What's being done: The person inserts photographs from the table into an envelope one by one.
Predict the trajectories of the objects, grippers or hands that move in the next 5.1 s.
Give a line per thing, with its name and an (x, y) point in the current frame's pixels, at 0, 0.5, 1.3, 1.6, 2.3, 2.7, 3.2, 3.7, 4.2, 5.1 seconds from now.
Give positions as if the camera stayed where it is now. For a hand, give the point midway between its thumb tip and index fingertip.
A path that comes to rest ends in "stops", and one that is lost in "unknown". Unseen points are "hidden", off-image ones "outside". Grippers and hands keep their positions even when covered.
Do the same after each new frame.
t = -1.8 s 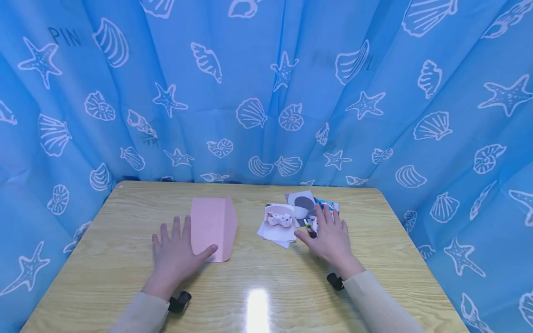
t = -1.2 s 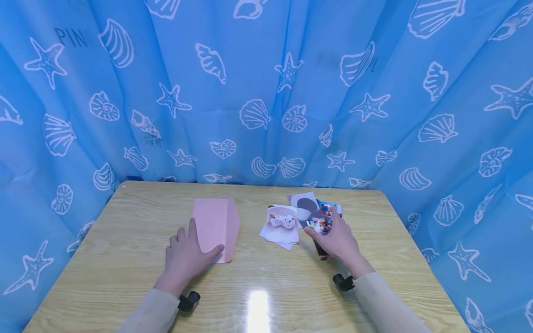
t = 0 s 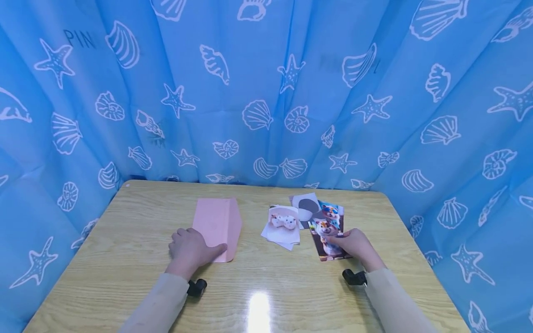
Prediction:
pink envelope: (217, 228) (217, 228) (217, 225) (216, 218) (217, 219) (220, 219) (223, 220) (229, 222) (235, 224) (237, 222)
white and orange hamster photo: (327, 240) (327, 240) (327, 240) (327, 239) (325, 221) (313, 208) (294, 207) (284, 204) (273, 206) (261, 213)
left hand: (213, 244) (211, 246) (205, 242) (204, 236) (205, 236) (208, 236) (209, 236) (218, 238) (225, 239) (230, 236)
right hand: (341, 242) (341, 244) (343, 239) (345, 237) (341, 219) (331, 209) (313, 208) (303, 206) (292, 207) (278, 213)

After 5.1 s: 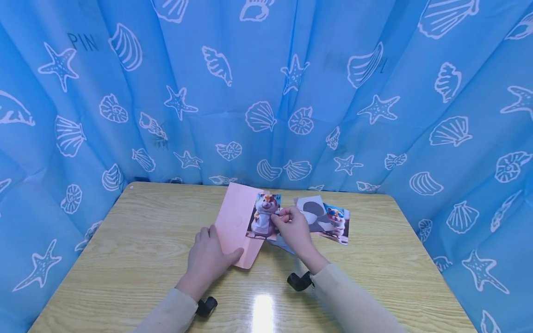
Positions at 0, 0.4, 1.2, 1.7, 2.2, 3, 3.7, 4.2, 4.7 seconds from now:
white and orange hamster photo: (264, 216) (261, 215) (257, 218) (256, 219) (253, 217) (242, 216) stops
white kittens photo: (278, 240) (278, 240) (278, 240) (278, 240) (278, 240) (278, 240) (284, 230) stops
left hand: (232, 239) (230, 239) (233, 242) (233, 240) (233, 241) (223, 240) stops
right hand: (281, 216) (274, 215) (268, 216) (267, 213) (262, 213) (267, 214) (302, 212) (301, 219) (301, 221)

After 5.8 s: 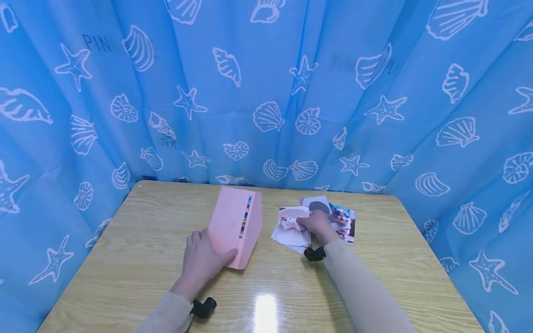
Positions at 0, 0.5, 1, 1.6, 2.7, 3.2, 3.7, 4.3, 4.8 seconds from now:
white kittens photo: (291, 226) (296, 222) (296, 212) (291, 205) (269, 219) (267, 220) (262, 225) (257, 222) (257, 222)
right hand: (308, 222) (314, 216) (313, 203) (311, 200) (290, 213) (287, 213) (280, 219) (272, 214) (270, 216)

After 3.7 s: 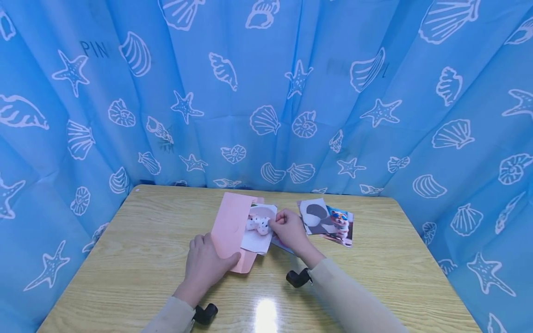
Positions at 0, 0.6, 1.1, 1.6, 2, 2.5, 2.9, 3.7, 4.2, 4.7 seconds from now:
white kittens photo: (259, 228) (254, 225) (254, 225) (251, 227) (251, 226) (246, 225) (246, 225) (245, 223) (247, 220) (247, 217)
right hand: (277, 222) (269, 216) (267, 219) (260, 219) (261, 217) (276, 214) (301, 212) (328, 211) (327, 215) (328, 218)

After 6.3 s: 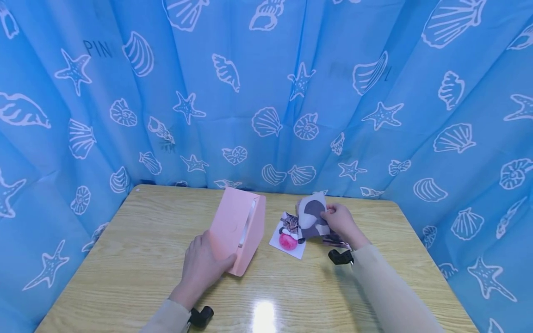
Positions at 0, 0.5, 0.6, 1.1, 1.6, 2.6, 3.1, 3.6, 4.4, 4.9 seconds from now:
gray and white shapes photo: (313, 216) (301, 202) (299, 201) (288, 197) (288, 195) (277, 202) (266, 211) (261, 219) (258, 220) (256, 219)
right hand: (328, 211) (319, 204) (317, 203) (306, 203) (306, 201) (294, 207) (283, 215) (276, 222) (271, 219) (268, 219)

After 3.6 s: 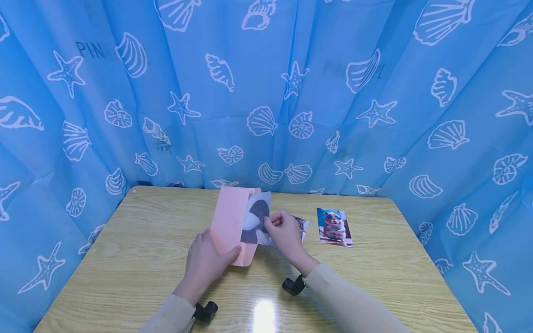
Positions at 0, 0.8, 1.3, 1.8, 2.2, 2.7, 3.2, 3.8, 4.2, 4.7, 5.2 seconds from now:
gray and white shapes photo: (256, 218) (253, 218) (251, 218) (249, 219) (249, 219) stops
right hand: (272, 220) (267, 218) (264, 218) (261, 219) (258, 219) (257, 218) (255, 218) (263, 213) (283, 209) (313, 210) (341, 212)

